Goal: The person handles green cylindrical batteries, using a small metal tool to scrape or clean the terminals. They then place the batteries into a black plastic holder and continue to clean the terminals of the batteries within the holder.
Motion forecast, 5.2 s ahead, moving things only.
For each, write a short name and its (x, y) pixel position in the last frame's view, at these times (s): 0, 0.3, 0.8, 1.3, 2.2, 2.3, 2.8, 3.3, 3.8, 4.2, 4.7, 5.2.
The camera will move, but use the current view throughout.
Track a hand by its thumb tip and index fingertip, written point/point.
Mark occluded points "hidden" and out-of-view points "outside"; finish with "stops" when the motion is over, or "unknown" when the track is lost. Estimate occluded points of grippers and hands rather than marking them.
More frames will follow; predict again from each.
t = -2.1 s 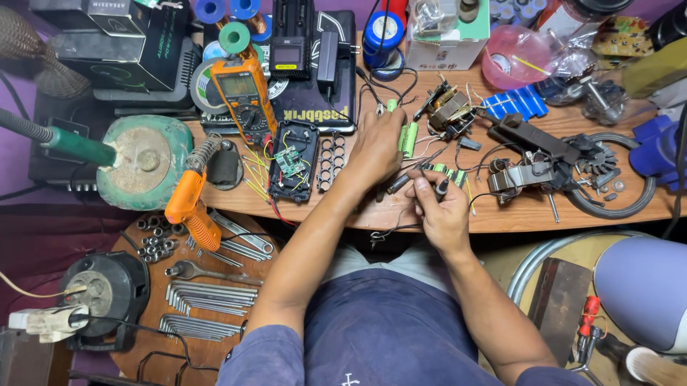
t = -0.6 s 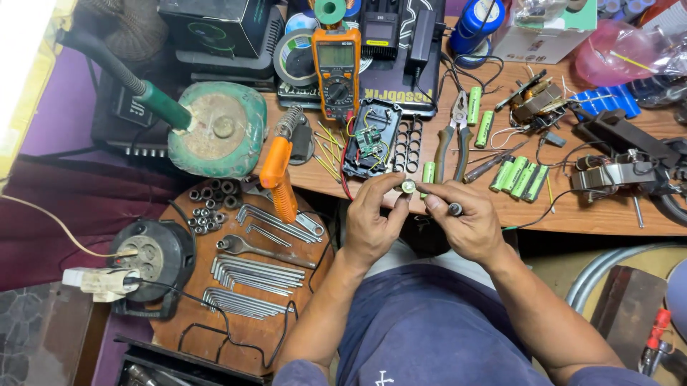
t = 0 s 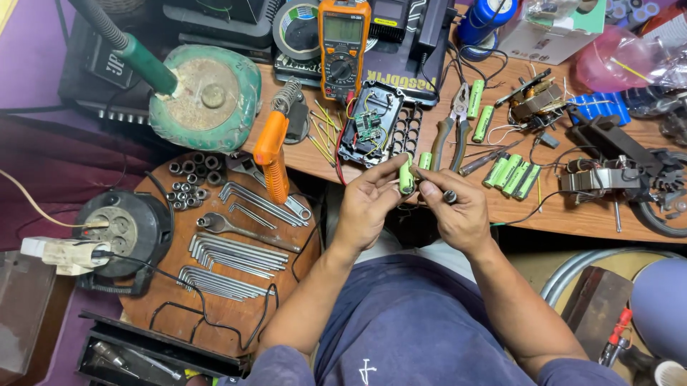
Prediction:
green cylindrical battery: (407, 176) (417, 178) (411, 179) (415, 182) (393, 169) (393, 170) (394, 171) (395, 170) (397, 170) (396, 169) (395, 168) (404, 169)
small metal scraping tool: (440, 191) (447, 189) (445, 193) (445, 192) (414, 185) (414, 185) (414, 185) (416, 185) (416, 184) (416, 184) (415, 182) (429, 185)
left hand: (405, 188)/(404, 157) (415, 189)/(411, 169) (415, 189)/(410, 167) (416, 189)/(417, 173) (380, 159)/(378, 152) (380, 160)/(378, 153) (382, 159)/(378, 153) (384, 159)/(380, 151) (385, 158)/(381, 150) (384, 158)/(379, 150) (385, 158)/(380, 150) (394, 154)/(389, 144)

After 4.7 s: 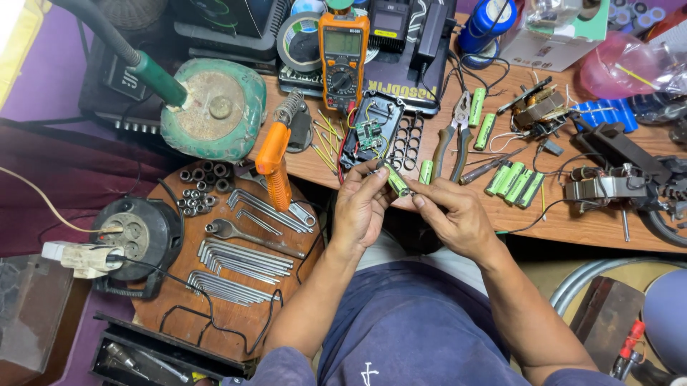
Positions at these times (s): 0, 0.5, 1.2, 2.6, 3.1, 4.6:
green cylindrical battery: (395, 180) (404, 180) (469, 104) (484, 127) stops
green cylindrical battery: (484, 131) (484, 131) (484, 131) (451, 165) (408, 197) (399, 198)
small metal scraping tool: (413, 194) (427, 196) (516, 178) (482, 191) (440, 208) (432, 216)
left hand: (384, 170)/(379, 162) (393, 166)/(388, 156) (479, 113)/(470, 97) (444, 180)/(443, 144) (410, 214)/(407, 187) (402, 209)/(400, 187)
right hand: (419, 199)/(408, 183) (428, 199)/(417, 179) (494, 169)/(489, 160) (464, 183)/(463, 169) (416, 201)/(414, 186) (416, 207)/(406, 191)

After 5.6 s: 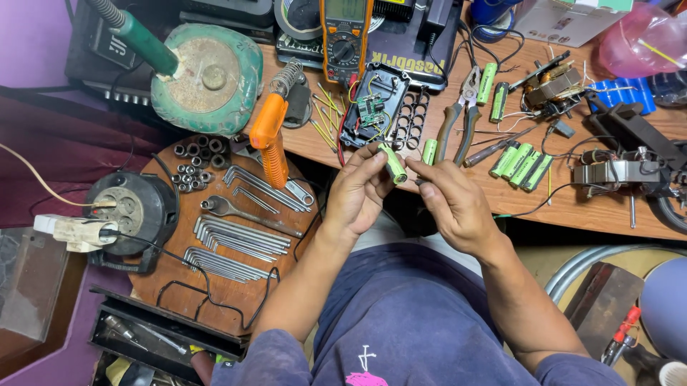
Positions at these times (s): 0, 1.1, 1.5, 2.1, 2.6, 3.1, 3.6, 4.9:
green cylindrical battery: (393, 164) (392, 163) (394, 162) (457, 127) (491, 83) (486, 86) (491, 95) (491, 95)
small metal scraping tool: (416, 181) (412, 180) (414, 179) (501, 161) (524, 162) (525, 158) (525, 159) (395, 162)
left hand: (381, 155)/(381, 147) (381, 157)/(379, 147) (383, 156)/(380, 146) (462, 122)/(442, 93) (487, 86)/(487, 74) (496, 93)/(485, 76) (509, 108)/(509, 107) (368, 185)/(371, 176)
right hand: (427, 185)/(411, 161) (417, 184)/(406, 164) (417, 183)/(406, 163) (477, 147)/(469, 138) (503, 149)/(497, 143) (501, 149)/(498, 141) (506, 151)/(502, 139) (427, 168)/(428, 162)

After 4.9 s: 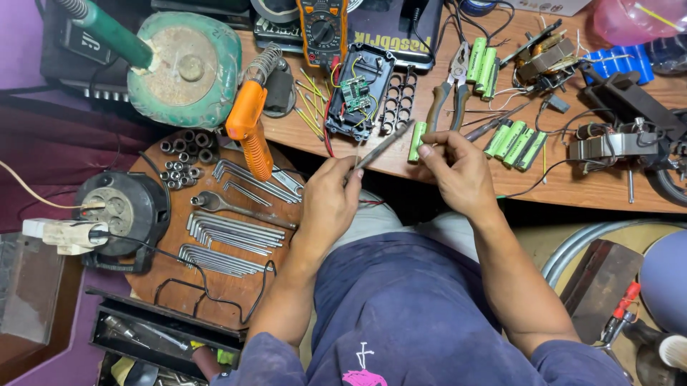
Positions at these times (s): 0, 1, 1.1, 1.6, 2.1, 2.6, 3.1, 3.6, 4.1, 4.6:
green cylindrical battery: (416, 142) (417, 140) (419, 137) (425, 151) (437, 151) (450, 156) (441, 155) (438, 160) (444, 139) (406, 85)
small metal scraping tool: (384, 145) (381, 187) (375, 191) hidden hidden hidden hidden hidden hidden hidden
left hand: (357, 171)/(360, 161) (350, 214)/(348, 202) (356, 218)/(342, 192) (423, 160)/(413, 121) (422, 153)/(412, 131) (434, 162)/(432, 139) (446, 166)/(439, 139) (435, 160)/(428, 153) (394, 145)/(398, 142) (394, 164)/(400, 156)
right hand: (420, 150)/(420, 143) (414, 160)/(418, 142) (425, 159)/(430, 132) (430, 175)/(426, 152) (448, 166)/(449, 148) (450, 167)/(469, 147) (439, 166)/(432, 158) (428, 176)/(429, 148) (420, 135)/(421, 124) (413, 71)/(401, 71)

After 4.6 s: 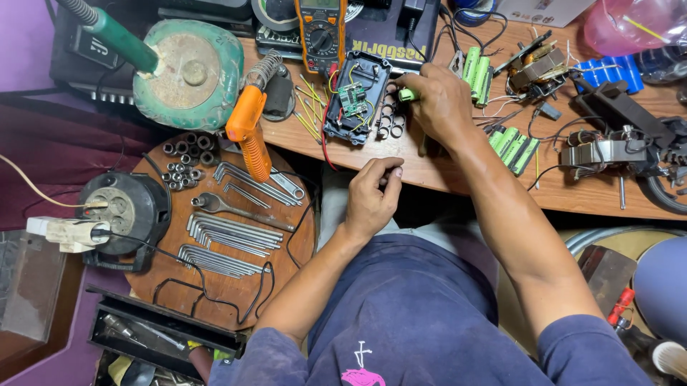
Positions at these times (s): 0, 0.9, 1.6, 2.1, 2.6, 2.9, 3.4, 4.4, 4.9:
green cylindrical battery: (408, 94) (446, 134) (398, 122) (464, 138) (463, 165) (454, 180) (490, 157) (482, 157) (482, 156)
black plastic battery holder half: (399, 118) (390, 148) (373, 151) (375, 152) (408, 149) (397, 144) (398, 138) (414, 153) (414, 152)
black plastic battery holder half: (385, 113) (385, 113) (394, 98) (416, 120) (427, 179) (420, 169) (435, 156) (447, 154) (447, 151)
left hand: (397, 170)/(403, 163) (391, 165)/(385, 140) (382, 172)/(364, 143) (382, 167)/(371, 145) (412, 167)/(403, 145) (409, 163)/(392, 144) (406, 163)/(388, 134) (418, 178)/(406, 151) (416, 178)/(406, 151)
right hand: (414, 82)/(403, 81) (424, 122)/(427, 100) (391, 129)/(395, 116) (440, 139)/(432, 127) (438, 179)/(434, 167) (417, 181)/(421, 154) (463, 160)/(450, 147) (454, 154)/(454, 141) (456, 154)/(458, 140)

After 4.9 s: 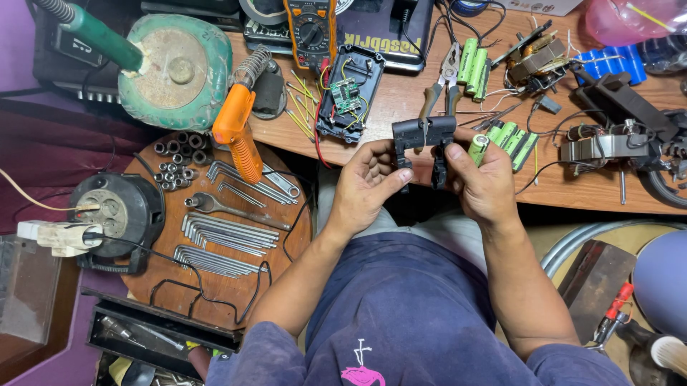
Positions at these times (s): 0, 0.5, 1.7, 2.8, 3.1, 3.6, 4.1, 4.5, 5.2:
green cylindrical battery: (478, 149) (478, 152) (469, 144) (460, 141) (448, 141) (432, 119) (411, 113) (405, 116) (389, 114)
black plastic battery holder half: (405, 148) (407, 151) (402, 147) (399, 151) (395, 149) (388, 149) (375, 155) (371, 158) (370, 162)
black plastic battery holder half: (440, 146) (441, 149) (438, 147) (433, 149) (426, 146) (416, 133) (399, 132) (392, 134) (372, 130)
left hand: (409, 174)/(399, 146) (408, 173)/(398, 142) (410, 174)/(399, 129) (401, 166)/(388, 120) (393, 167)/(380, 121) (397, 164)/(369, 126) (386, 164)/(352, 134) (382, 167)/(349, 142) (382, 172)/(352, 154)
right hand: (451, 147)/(453, 133) (450, 152)/(451, 132) (447, 143)/(446, 131) (428, 141)/(430, 136) (427, 139)/(432, 147) (410, 127)/(414, 131) (392, 121)/(392, 122) (390, 136)/(387, 137) (382, 132)/(387, 130)

